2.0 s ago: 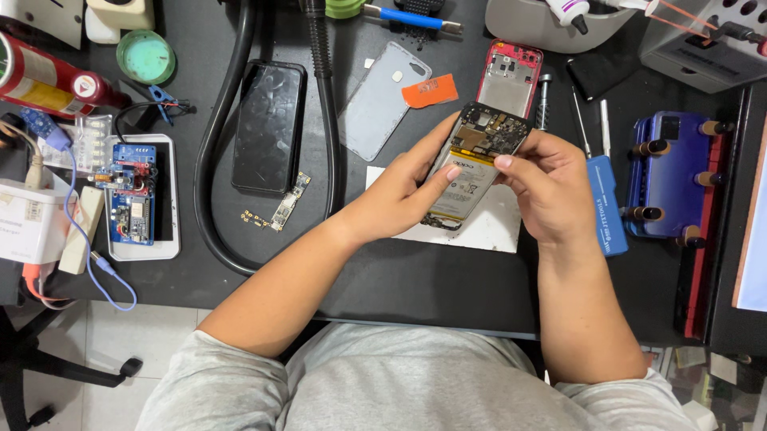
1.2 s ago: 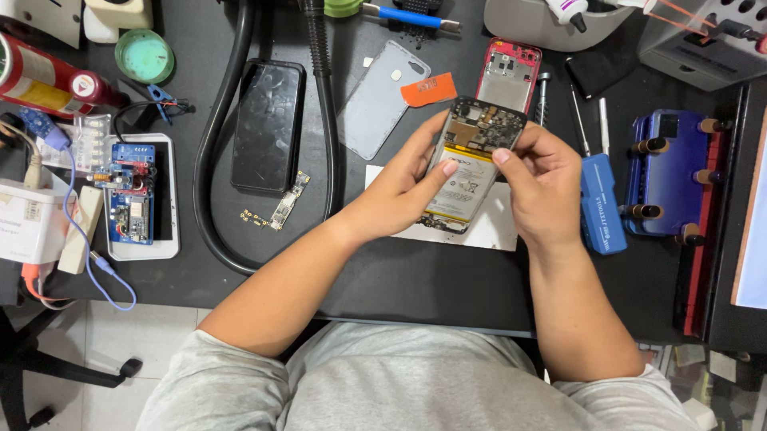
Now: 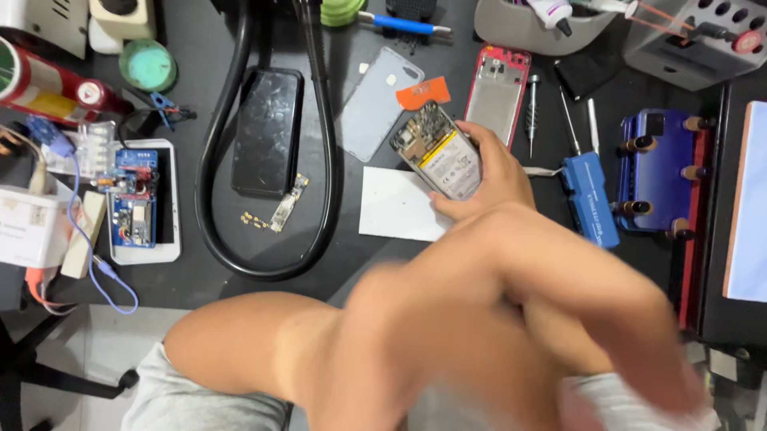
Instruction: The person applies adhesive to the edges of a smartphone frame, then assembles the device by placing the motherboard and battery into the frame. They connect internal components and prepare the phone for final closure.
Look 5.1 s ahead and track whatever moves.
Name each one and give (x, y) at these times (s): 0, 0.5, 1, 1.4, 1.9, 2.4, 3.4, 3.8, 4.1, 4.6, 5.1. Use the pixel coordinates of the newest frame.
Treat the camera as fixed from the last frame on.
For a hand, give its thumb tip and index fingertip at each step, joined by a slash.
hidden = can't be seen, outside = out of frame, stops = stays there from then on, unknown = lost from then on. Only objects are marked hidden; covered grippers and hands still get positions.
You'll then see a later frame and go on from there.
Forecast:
smartphone body with screen, battery and motherboard: (441, 153) (442, 159) (448, 205) (443, 203) (458, 136) (367, 90) (359, 91) (371, 96) (373, 98) (380, 104) (386, 109)
red phone frame with silver plate: (496, 98) (496, 98) (496, 98) (496, 98) (496, 98) (496, 98) (489, 99) (490, 99) (494, 97) (513, 87) (529, 86)
right hand: (435, 197)/(460, 121) (438, 201)/(459, 125) (455, 241)/(444, 171) (453, 237)/(435, 172) (435, 181)/(484, 115) (481, 150)/(499, 120) (451, 149)/(455, 130) (448, 150)/(456, 115) (453, 146)/(457, 111) (506, 130)/(506, 104) (561, 135)/(562, 116)

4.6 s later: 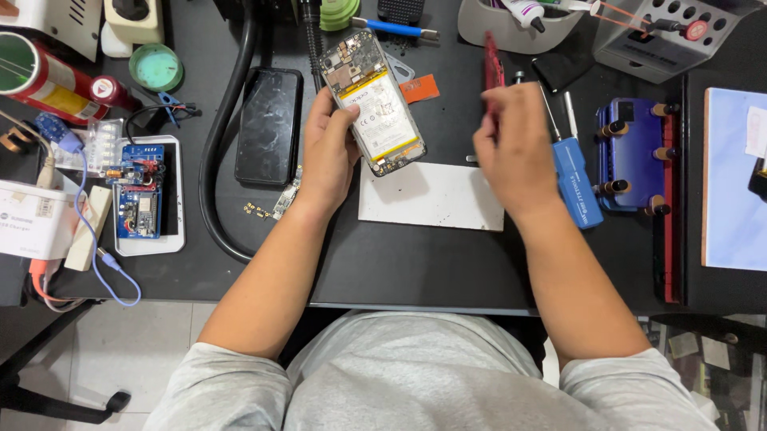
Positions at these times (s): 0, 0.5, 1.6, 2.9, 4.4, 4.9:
red phone frame with silver plate: (494, 84) (509, 85) (414, 111) (438, 156) (416, 131) (488, 88)
left hand: (353, 106)/(358, 78) (358, 104)/(366, 81) (380, 86)/(410, 78) (428, 122)/(448, 138) (384, 95)/(417, 103) (419, 121)/(446, 121)
right hand: (490, 122)/(488, 97) (541, 128)/(540, 111) (453, 159)/(467, 127) (483, 132)/(492, 123) (426, 179)/(432, 190) (479, 144)/(470, 177)

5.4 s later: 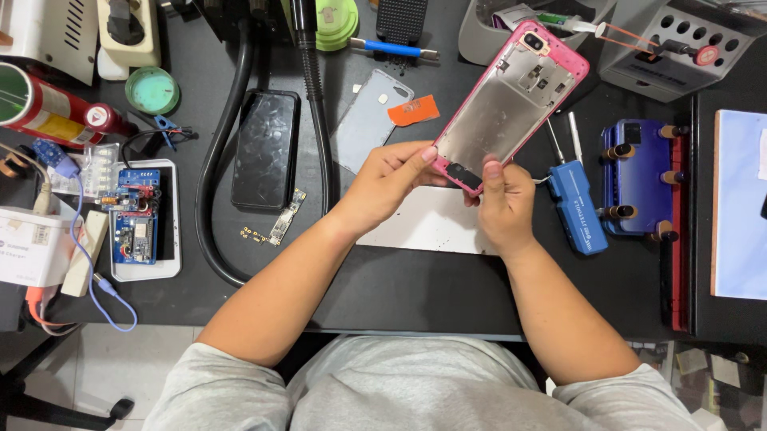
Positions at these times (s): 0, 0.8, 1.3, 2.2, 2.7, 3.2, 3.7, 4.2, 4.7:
smartphone body with screen, battery and motherboard: hidden hidden hidden (440, 164) (441, 161) (451, 162) (462, 163) (464, 153) hidden
red phone frame with silver plate: (506, 108) (509, 109) (434, 134) (442, 172) (443, 171) (460, 170) (466, 178) (464, 150) (459, 175)
left hand: (429, 151)/(456, 150) (451, 183)/(457, 168) (414, 144)/(414, 106) (419, 176)/(409, 161) (418, 173)/(409, 160) (425, 175)/(426, 163) (417, 176)/(433, 146) (408, 148)/(425, 112) (433, 182)/(434, 169)
right hand: (493, 165)/(477, 191) (481, 172)/(469, 189) (476, 169)/(475, 161) (481, 188)/(480, 171) (489, 190)/(487, 170) (483, 178)/(491, 172) (489, 184)/(502, 176) (483, 176)/(530, 128) (470, 188)/(490, 174)

